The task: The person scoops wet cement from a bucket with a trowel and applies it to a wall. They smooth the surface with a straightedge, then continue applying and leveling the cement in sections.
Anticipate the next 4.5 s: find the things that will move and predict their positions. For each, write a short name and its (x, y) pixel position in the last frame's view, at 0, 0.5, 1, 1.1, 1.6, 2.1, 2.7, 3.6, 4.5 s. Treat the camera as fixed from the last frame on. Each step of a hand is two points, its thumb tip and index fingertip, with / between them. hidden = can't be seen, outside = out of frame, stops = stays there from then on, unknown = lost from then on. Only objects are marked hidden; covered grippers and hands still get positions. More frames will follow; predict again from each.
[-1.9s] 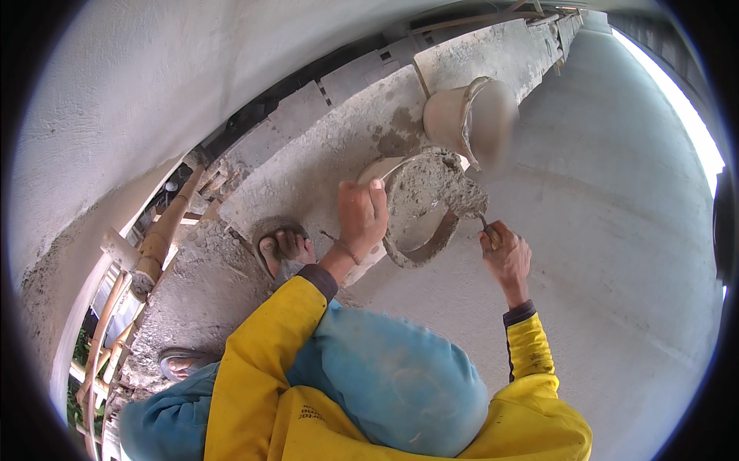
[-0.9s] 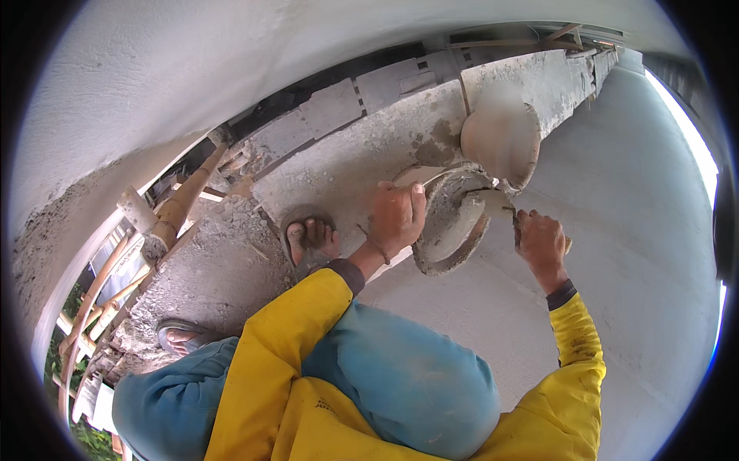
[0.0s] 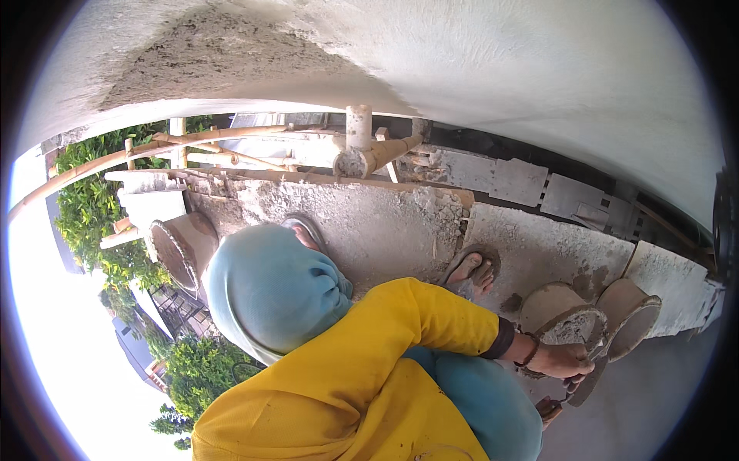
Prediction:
pointed trowel with wooden handle: (580, 390) (633, 334) (611, 219) (602, 197) (452, 104) (343, 103) (380, 130) (617, 227) (665, 358)
bucket full of wet cement: (562, 327) (553, 291) (302, 169) (239, 198) (193, 270) (225, 265) stops
nearly empty cement bucket with orange streak: (185, 250) (185, 250) (185, 250) (185, 250) (185, 250) (185, 250) (186, 248) (223, 177) (586, 337)
left hand: (591, 369)/(570, 380) (619, 375)/(604, 381) (266, 202)/(244, 264) (164, 214)/(156, 264) (159, 286)/(160, 307) (189, 300)/(208, 312) (158, 304)/(160, 306) (56, 244)/(72, 263) (586, 307)/(571, 318)
right hand: (550, 398)/(552, 400) (572, 365)/(591, 368) (577, 250)/(587, 242) (563, 235)/(574, 226) (461, 163)/(469, 162) (369, 148)/(377, 134) (394, 182)/(402, 174) (565, 246)/(572, 244) (635, 360)/(634, 366)

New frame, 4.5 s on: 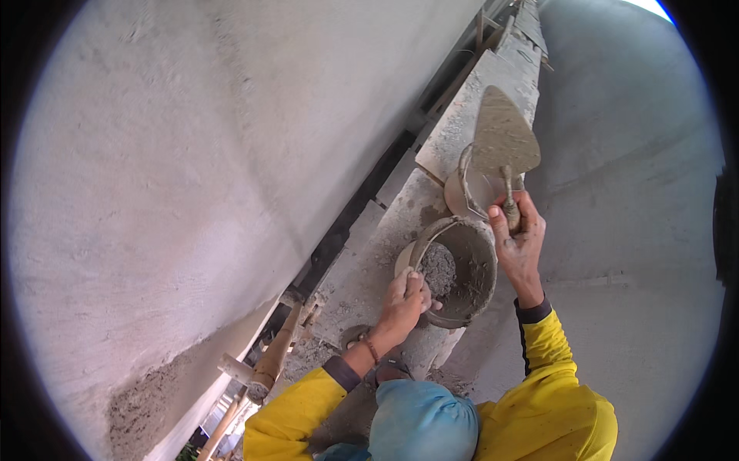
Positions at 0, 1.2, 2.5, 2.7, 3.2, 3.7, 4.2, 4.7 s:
pointed trowel with wooden handle: (506, 159) (215, 397) outside outside outside outside outside outside
left hand: (418, 268)/(423, 287) outside outside outside outside outside outside outside
right hand: (493, 210)/(503, 208) (239, 399)/(221, 392) outside outside outside outside outside outside

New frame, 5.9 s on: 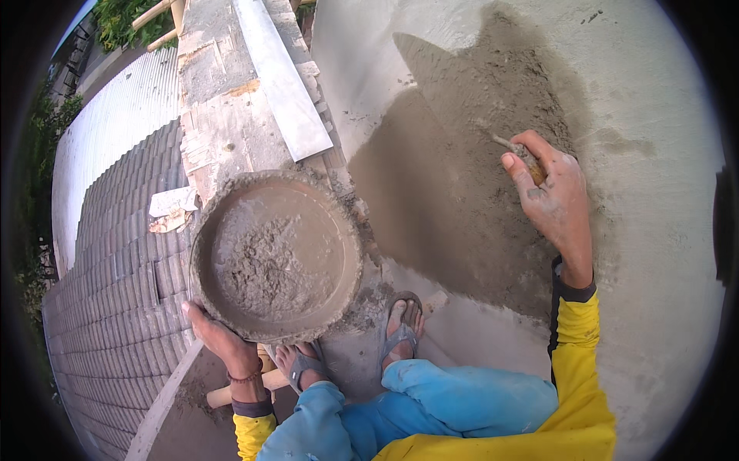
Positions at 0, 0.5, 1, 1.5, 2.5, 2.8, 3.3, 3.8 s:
pointed trowel with wooden handle: (479, 121) (340, 238) (341, 251) (466, 74) (447, 117) (479, 98) (452, 112) (372, 207)
bucket full of wet cement: (277, 258) (289, 247) (269, 262) (270, 268) (270, 264) (272, 259) stops
left hand: (185, 301)/(207, 288) (195, 284)/(230, 291) (185, 293)/(202, 278) (183, 303)/(203, 289) (183, 298)/(199, 283) (185, 294)/(203, 277) (184, 292)/(203, 276) (181, 289)/(211, 297)
right hand: (508, 157)/(518, 151) (361, 244)/(367, 228) (376, 266)/(381, 244) (469, 94)/(476, 100) (447, 128)/(454, 134) (482, 123)/(494, 125) (458, 113)/(447, 129) (407, 226)/(416, 215)

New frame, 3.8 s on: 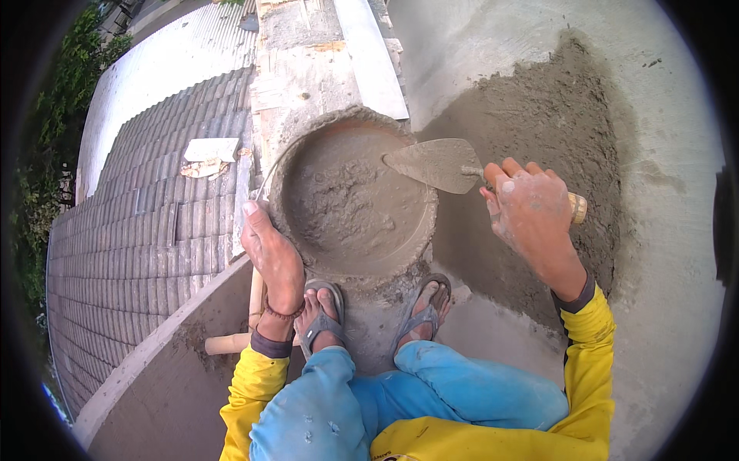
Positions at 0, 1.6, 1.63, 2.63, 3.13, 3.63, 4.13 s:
pointed trowel with wooden handle: (462, 171) (423, 202) (423, 206) (607, 109) (429, 194) (478, 207) (548, 82)
bucket full of wet cement: (352, 194) (392, 194) (391, 195) (342, 196) (385, 195) (331, 198) (333, 199)
left hand: (247, 204)/(271, 224) (295, 184)/(310, 217) (292, 186)/(309, 219) (238, 198)/(259, 190) (285, 188)/(305, 216) (234, 202)/(250, 194) (233, 203)/(256, 197)
right hand: (489, 194)/(498, 186) (448, 210)/(459, 200) (446, 214)/(456, 203) (609, 142)/(608, 155) (442, 210)/(456, 201) (542, 223)/(525, 228) (555, 87)/(551, 95)

